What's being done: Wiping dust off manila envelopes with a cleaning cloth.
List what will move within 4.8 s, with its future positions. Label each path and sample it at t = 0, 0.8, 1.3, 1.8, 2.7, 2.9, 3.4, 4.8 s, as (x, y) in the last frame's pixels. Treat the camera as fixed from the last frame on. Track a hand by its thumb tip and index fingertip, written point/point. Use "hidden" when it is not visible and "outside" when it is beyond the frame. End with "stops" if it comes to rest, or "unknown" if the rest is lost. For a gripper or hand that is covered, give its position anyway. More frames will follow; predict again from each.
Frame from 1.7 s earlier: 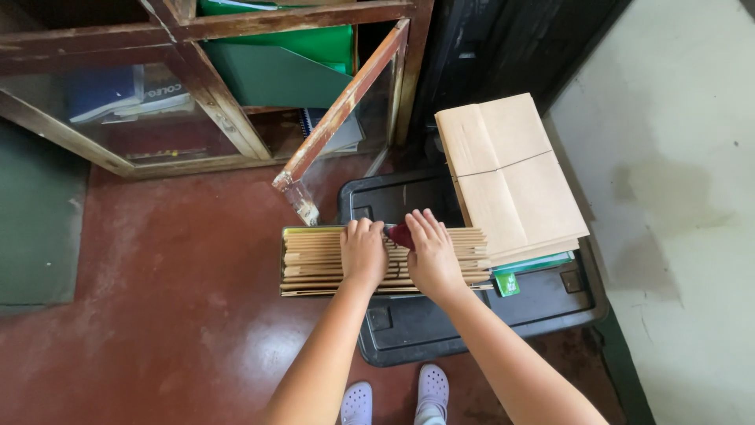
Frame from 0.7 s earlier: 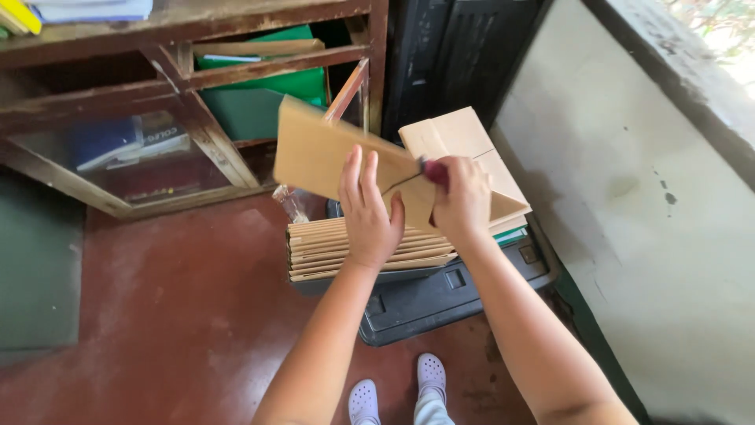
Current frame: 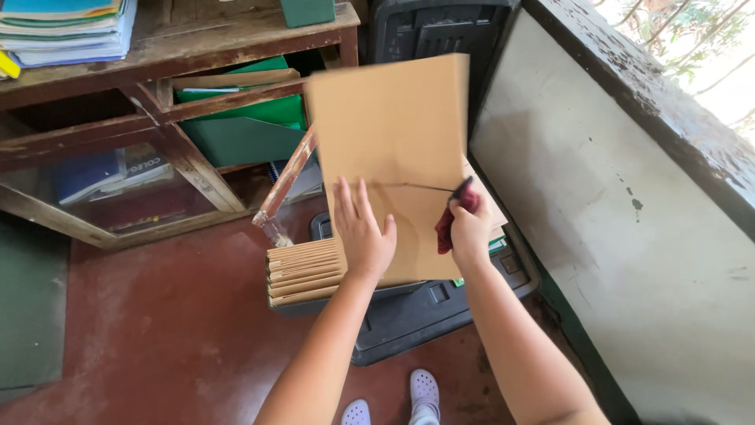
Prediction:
manila envelope with elastic cord: (392, 171) (412, 244) (405, 245) (371, 253) (359, 242) (362, 243) (366, 241) (399, 220)
red and black cleaning cloth: (455, 215) (439, 198) (426, 178) (436, 162) (437, 167) (373, 180) (379, 191) (433, 178)
left hand: (390, 221)/(362, 181) (408, 195)/(396, 200) (376, 179)/(367, 195) (349, 181)/(344, 193) (338, 172)/(332, 187) (344, 173)/(337, 190) (350, 172)/(343, 189) (333, 161)/(299, 136)
right hand: (455, 200)/(461, 196) (431, 199)/(421, 184) (419, 183)/(415, 167) (432, 173)/(441, 135) (418, 180)/(442, 145) (361, 208)/(364, 169) (361, 225)/(371, 183) (433, 164)/(449, 162)

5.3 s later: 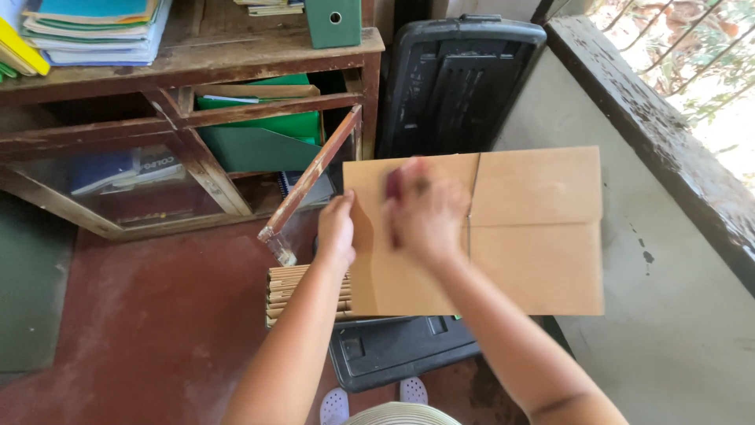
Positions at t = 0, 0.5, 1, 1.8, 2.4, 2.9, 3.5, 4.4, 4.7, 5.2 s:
manila envelope with elastic cord: (472, 234) (452, 245) (433, 205) (432, 190) (422, 218) (403, 174) (383, 169) (385, 185) (380, 181) (378, 182)
red and black cleaning cloth: (400, 195) (386, 180) (347, 237) (469, 194) (508, 204) (471, 205) (459, 206) (384, 215) (463, 204) (420, 222)
left hand: (352, 191)/(358, 202) (347, 195)/(347, 196) (316, 196)/(323, 199) (319, 198)/(319, 207) (311, 209)/(309, 212) (384, 218)/(376, 209) (376, 231)/(373, 224) (380, 249)/(379, 243) (383, 244)/(383, 235) (384, 243)/(380, 234)
right hand: (392, 199)/(412, 162) (366, 202)/(376, 177) (347, 252)/(341, 223) (464, 201)/(489, 185) (522, 190)/(530, 189) (484, 198)/(487, 199) (474, 197)/(478, 201) (385, 242)/(375, 205) (445, 212)/(456, 184) (420, 234)/(413, 207)

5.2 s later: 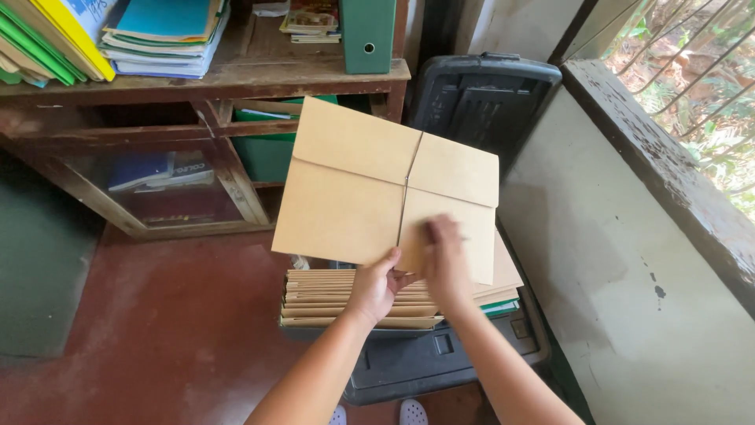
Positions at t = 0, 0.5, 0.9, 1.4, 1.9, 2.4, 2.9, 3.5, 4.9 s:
manila envelope with elastic cord: (395, 195) (404, 204) (419, 206) (421, 203) (356, 189) (379, 197) (397, 195) (387, 196) (385, 290)
red and black cleaning cloth: (433, 233) (406, 223) (420, 279) (431, 262) (450, 263) (433, 209) (477, 200) (475, 220) (454, 215)
left hand: (397, 252)/(394, 244) (425, 256)/(406, 241) (418, 277)/(417, 219) (420, 249)/(414, 255) (368, 228)/(364, 217) (387, 244)/(392, 236) (399, 256)/(403, 243) (383, 247)/(383, 240) (376, 213)/(365, 226)
right hand: (432, 244)/(428, 218) (396, 238)/(406, 206) (413, 234)/(414, 246) (453, 223)/(445, 234) (452, 229)/(457, 237) (430, 217)/(422, 195) (469, 197)/(487, 179) (467, 208)/(489, 194) (458, 208)/(479, 184)

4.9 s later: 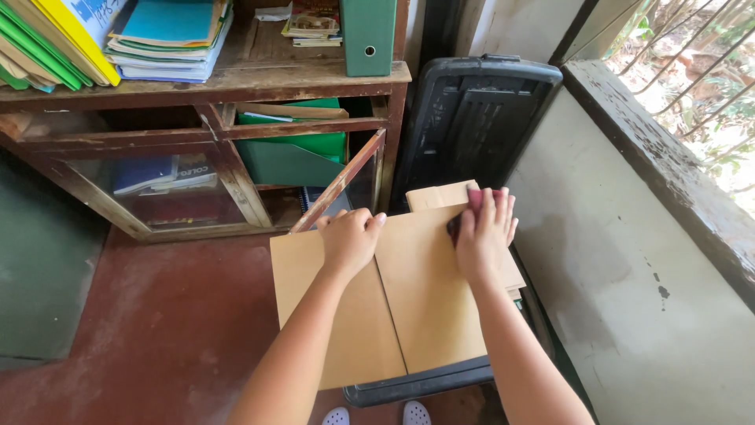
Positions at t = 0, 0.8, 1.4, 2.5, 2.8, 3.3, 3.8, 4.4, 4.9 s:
manila envelope with elastic cord: (393, 295) (394, 283) (427, 274) (463, 240) (462, 234) (477, 262) (467, 232) (452, 240) (460, 234)
red and black cleaning cloth: (461, 220) (418, 242) (455, 213) (367, 267) (422, 220) (402, 213) (369, 245) (403, 240) (417, 237)
left hand: (384, 218)/(372, 231) (383, 224)/(372, 237) (359, 214)/(327, 192) (353, 216)/(360, 217) (354, 214)/(356, 216) (378, 215)/(379, 216) (356, 212)/(360, 214) (346, 216)/(350, 219) (350, 217)/(356, 222)
right hand: (466, 213)/(486, 189) (413, 247)/(421, 221) (460, 207)/(472, 211) (367, 287)/(366, 251) (416, 231)/(432, 199) (395, 228)/(402, 195) (377, 261)/(368, 226) (398, 249)/(403, 214) (417, 252)/(426, 215)

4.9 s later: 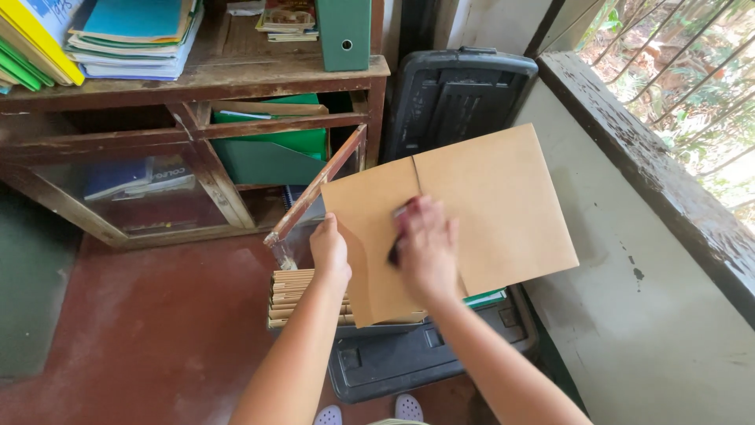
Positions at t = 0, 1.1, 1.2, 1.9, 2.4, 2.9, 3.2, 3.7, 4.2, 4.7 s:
manila envelope with elastic cord: (446, 224) (450, 237) (450, 242) (417, 250) (424, 249) (426, 258) (432, 259) (431, 254) (432, 251) (445, 265)
red and black cleaning cloth: (403, 229) (364, 256) (377, 243) (402, 242) (407, 244) (427, 226) (404, 236) (417, 223) (423, 210) (413, 187)
left hand: (335, 211)/(343, 217) (345, 204)/(349, 213) (341, 208)/(347, 215) (318, 220)/(324, 227) (321, 220)/(326, 227) (322, 223)/(329, 231) (323, 225)/(330, 232) (323, 219)/(331, 227) (324, 216)/(330, 224) (347, 215)/(350, 219)
right hand: (404, 244)/(412, 206) (363, 267)/(359, 232) (380, 259)/(377, 223) (402, 247)/(415, 216) (406, 248)/(411, 218) (432, 215)/(436, 196) (408, 225)/(410, 199) (424, 219)/(432, 185) (407, 216)/(418, 187) (399, 203)/(404, 173)

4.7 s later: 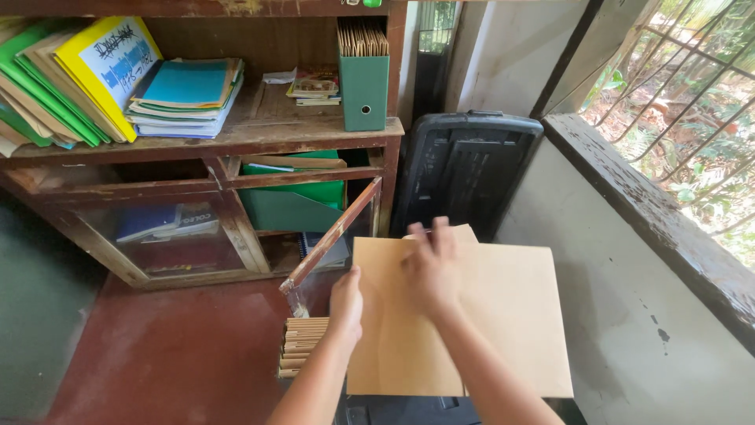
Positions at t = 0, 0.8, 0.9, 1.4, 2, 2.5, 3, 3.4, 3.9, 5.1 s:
manila envelope with elastic cord: (455, 319) (439, 292) (441, 294) (445, 270) (437, 266) (489, 275) (477, 294) (459, 268) (475, 276) (458, 288)
red and black cleaning cloth: (422, 241) (450, 280) (473, 274) (465, 283) (448, 292) (482, 251) (500, 284) (467, 300) (505, 290) (490, 306)
left hand: (359, 267)/(362, 271) (329, 270)/(338, 272) (332, 268)/(341, 272) (344, 280)/(355, 283) (351, 283)/(349, 300) (399, 270)/(401, 271) (404, 251)/(388, 223) (473, 260)/(460, 245) (428, 274)/(413, 265) (452, 303)/(430, 288)
right hand: (409, 256)/(414, 228) (444, 292)/(442, 265) (464, 276)/(472, 252) (454, 285)/(464, 259) (438, 304)/(441, 270) (482, 262)/(482, 230) (484, 266)/(489, 253) (462, 276)/(460, 259) (508, 258)/(510, 252) (488, 288)/(489, 280)

